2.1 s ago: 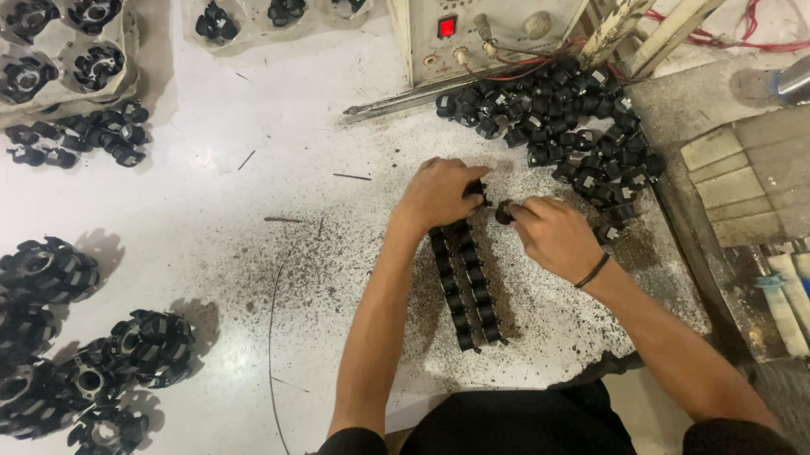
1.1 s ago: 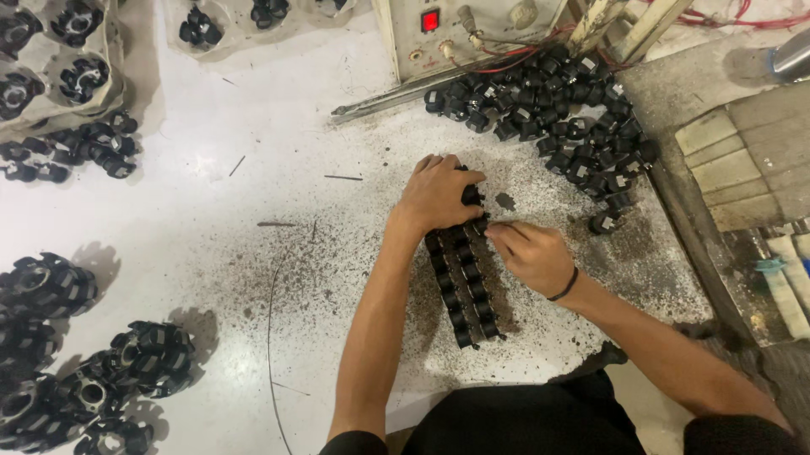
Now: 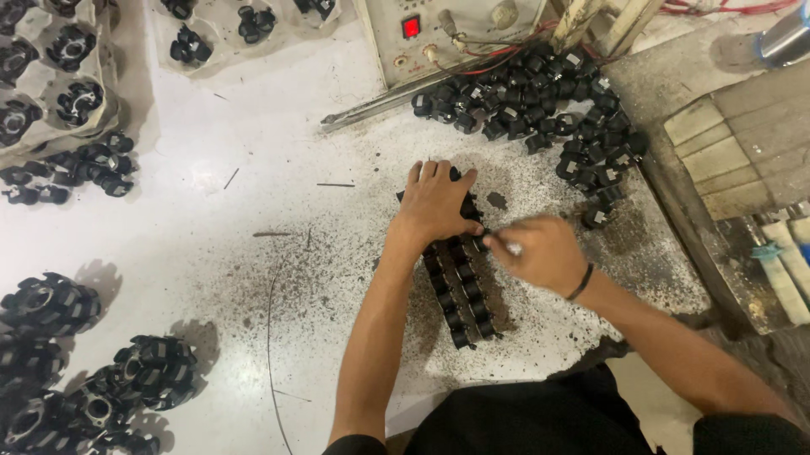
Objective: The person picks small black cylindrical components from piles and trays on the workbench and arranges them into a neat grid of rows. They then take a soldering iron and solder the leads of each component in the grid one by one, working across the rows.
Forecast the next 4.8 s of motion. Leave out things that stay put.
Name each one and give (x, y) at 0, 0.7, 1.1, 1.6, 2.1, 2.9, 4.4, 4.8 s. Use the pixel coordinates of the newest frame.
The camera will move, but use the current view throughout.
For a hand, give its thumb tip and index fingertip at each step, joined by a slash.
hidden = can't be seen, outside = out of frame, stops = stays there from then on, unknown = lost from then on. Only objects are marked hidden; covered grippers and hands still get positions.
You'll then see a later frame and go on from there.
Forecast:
small black cylindrical component: hidden (510, 261) (489, 262) hidden hidden hidden hidden hidden
small black cylindrical component: hidden hidden hidden (521, 277) (497, 280) hidden hidden hidden
small black cylindrical component: hidden hidden hidden (554, 171) (552, 171) hidden (506, 302) (506, 302)
small black cylindrical component: hidden hidden hidden hidden hidden (585, 220) (511, 319) (511, 319)
small black cylindrical component: hidden hidden hidden hidden hidden hidden (497, 186) (477, 163)
left hand: (477, 236)/(473, 174) (485, 255)/(487, 168) (483, 255)/(483, 173) (489, 268)/(487, 260) (484, 271)/(489, 266) (493, 288)/(498, 283) (493, 256)/(493, 249) (449, 183)/(451, 168)
right hand: (490, 239)/(500, 245) (518, 264)/(519, 255) (558, 197)/(557, 181) (525, 282)/(530, 278) (540, 182)/(558, 161) (587, 240)/(576, 218) (504, 189)/(503, 180) (502, 137)/(484, 115)

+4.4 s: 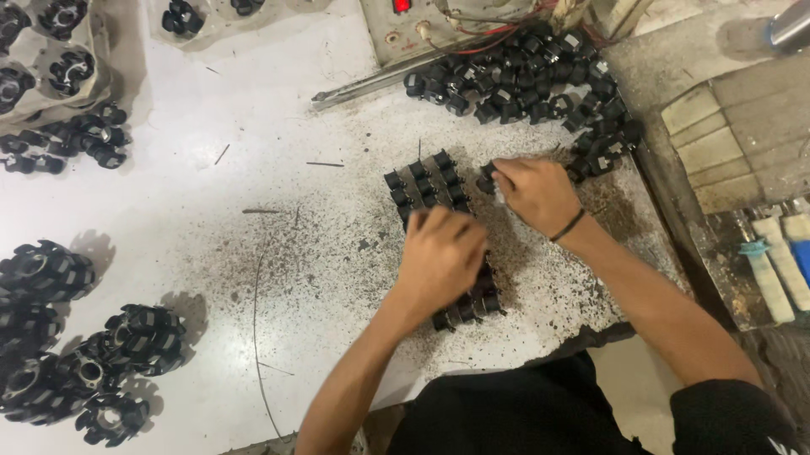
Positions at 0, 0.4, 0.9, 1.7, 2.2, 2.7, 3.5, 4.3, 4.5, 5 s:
small black cylindrical component: (489, 171) (467, 149) stops
small black cylindrical component: hidden (477, 101) (479, 176) hidden hidden hidden hidden hidden hidden hidden
small black cylindrical component: hidden hidden hidden hidden hidden hidden hidden (542, 190) (541, 201) (502, 237)
left hand: (478, 241)/(479, 235) (441, 166)/(443, 151) (465, 153)/(473, 136) (476, 171)/(480, 149) (481, 186)/(484, 152) (481, 191)/(488, 153) (487, 211)/(488, 148) (494, 234)/(504, 141) (494, 231)/(504, 143) (493, 231)/(500, 150)
right hand: (495, 174)/(495, 165) (496, 121)/(478, 97) (481, 187)/(490, 176) (506, 197)/(506, 189) (545, 136)/(532, 124) (511, 213)/(512, 210) (521, 227)/(518, 226) (543, 198)/(543, 179) (549, 223)/(545, 197) (505, 249)/(515, 247)

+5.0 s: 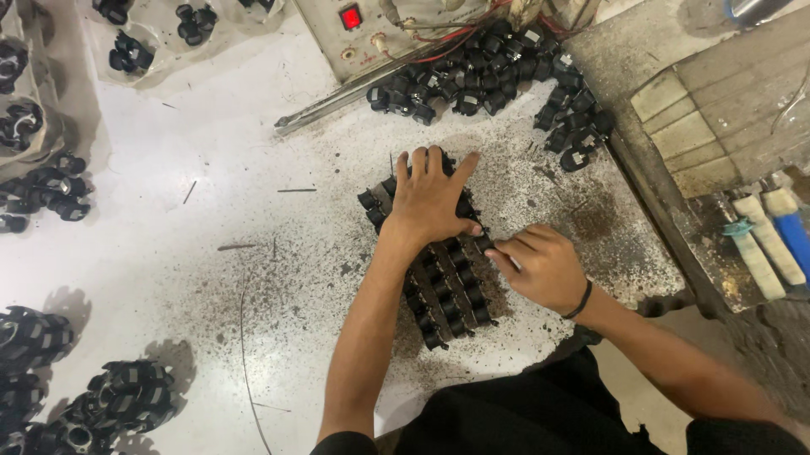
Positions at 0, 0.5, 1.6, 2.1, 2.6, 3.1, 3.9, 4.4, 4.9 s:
small black cylindrical component: hidden hidden hidden (572, 160) (572, 160) (558, 241) (508, 298) stops
small black cylindrical component: hidden hidden hidden hidden hidden hidden (574, 143) (458, 147) (458, 147)
left hand: (476, 235)/(473, 153) (474, 232)/(466, 149) (490, 265)/(492, 255) (489, 268)/(491, 261) (486, 267)/(489, 265) (500, 288)/(498, 280) (473, 240)/(474, 241) (436, 162)/(442, 144) (446, 151)/(446, 136)
right hand: (489, 254)/(500, 250) (560, 168)/(540, 145) (540, 133)/(536, 122) (509, 291)/(517, 284) (530, 240)/(525, 233) (564, 250)/(566, 238) (588, 157)/(579, 142) (480, 134)/(476, 122) (479, 121)/(476, 97)

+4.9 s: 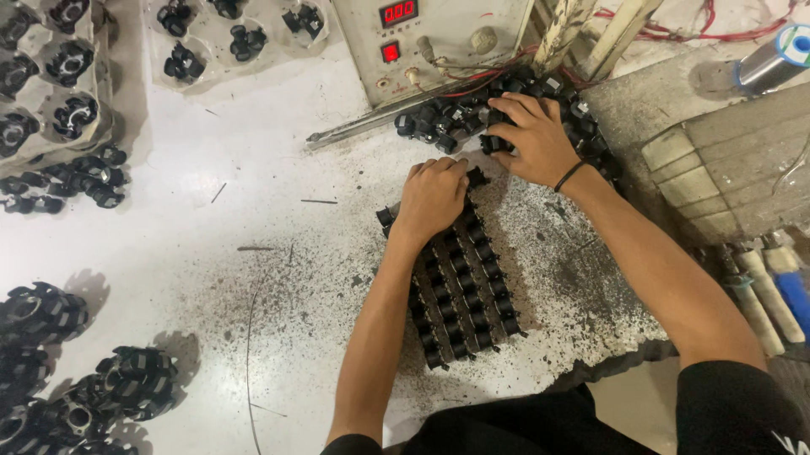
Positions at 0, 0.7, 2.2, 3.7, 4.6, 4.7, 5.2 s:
small black cylindrical component: (492, 144) (493, 199) hidden hidden hidden hidden hidden
small black cylindrical component: hidden hidden hidden hidden (614, 172) (614, 172) (591, 208)
left hand: (464, 182)/(465, 168) (483, 184)/(489, 174) (494, 216)/(501, 165) (503, 238)/(494, 179) (510, 258)/(518, 173) (509, 258)/(517, 174) (510, 245)/(504, 192)
right hand: (498, 157)/(496, 135) (495, 210)/(504, 200) (517, 137)/(532, 104) (523, 264)/(528, 261) (533, 291)/(544, 278) (523, 287)/(533, 280) (599, 186)/(610, 174)

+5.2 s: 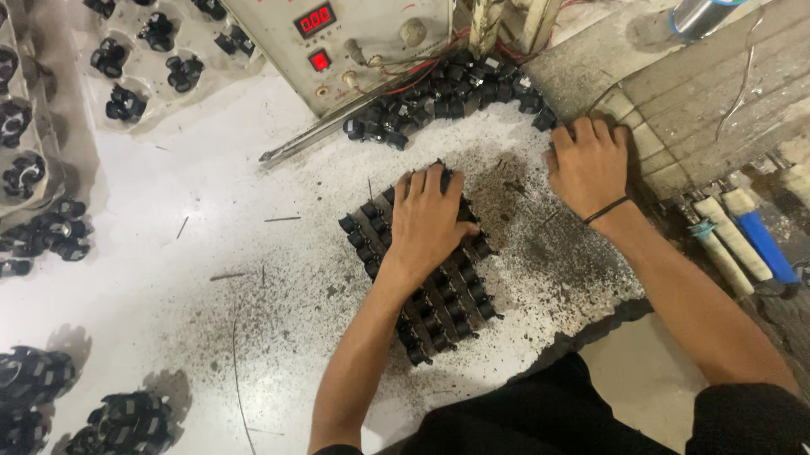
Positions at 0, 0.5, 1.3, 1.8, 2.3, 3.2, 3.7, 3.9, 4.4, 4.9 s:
small black cylindrical component: (546, 178) (530, 217) hidden hidden hidden hidden hidden hidden hidden hidden
small black cylindrical component: hidden hidden (544, 232) (509, 270) (492, 264) stops
small black cylindrical component: hidden hidden (543, 121) (543, 121) (543, 121) (532, 248) (510, 289) (502, 282) stops
small black cylindrical component: hidden hidden hidden hidden hidden (531, 106) (531, 106) (531, 106) (552, 271) (516, 302)
left hand: (476, 227)/(459, 176) (476, 246)/(473, 241) (482, 253)/(484, 247) (483, 254)/(485, 250) (478, 256)/(483, 246) (491, 274)/(490, 271) (493, 277)/(494, 274) (488, 277)/(495, 267) (500, 294)/(500, 289) (501, 298)/(502, 294)
right hand: (554, 154)/(562, 140) (527, 234)/(524, 224) (537, 234)/(538, 214) (513, 278)/(509, 264) (521, 208)/(522, 203) (539, 258)/(538, 242) (513, 291)/(528, 294) (533, 138)/(533, 120) (541, 290)/(553, 263) (517, 312)/(528, 308)

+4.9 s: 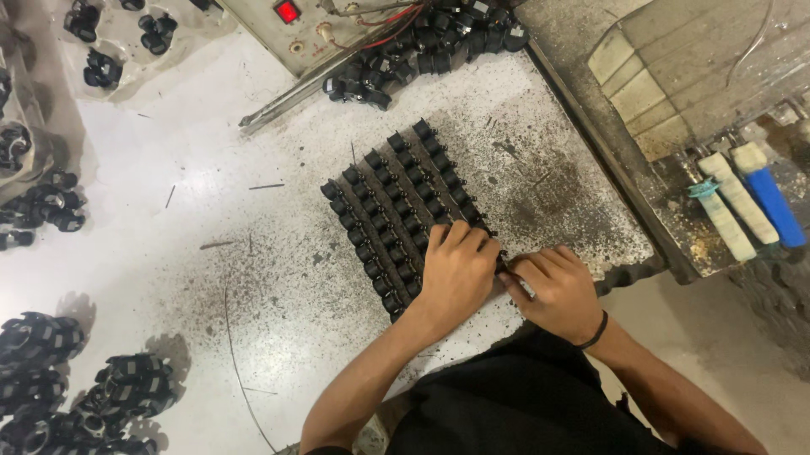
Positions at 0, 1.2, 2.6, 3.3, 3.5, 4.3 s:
soldering iron with cream handle and teal collar: (723, 217) (723, 217) (614, 294) (654, 290) (682, 319) (633, 329)
left hand: (489, 262)/(490, 259) (238, 283)/(235, 280) (615, 306)/(624, 299) (538, 319)/(552, 310) (481, 295)/(489, 270) (517, 304)/(517, 285)
right hand: (507, 277)/(518, 273) (564, 236)/(572, 224) (615, 306)/(635, 293) (716, 291)/(642, 261) (665, 323)/(662, 298) (607, 328)/(619, 299)

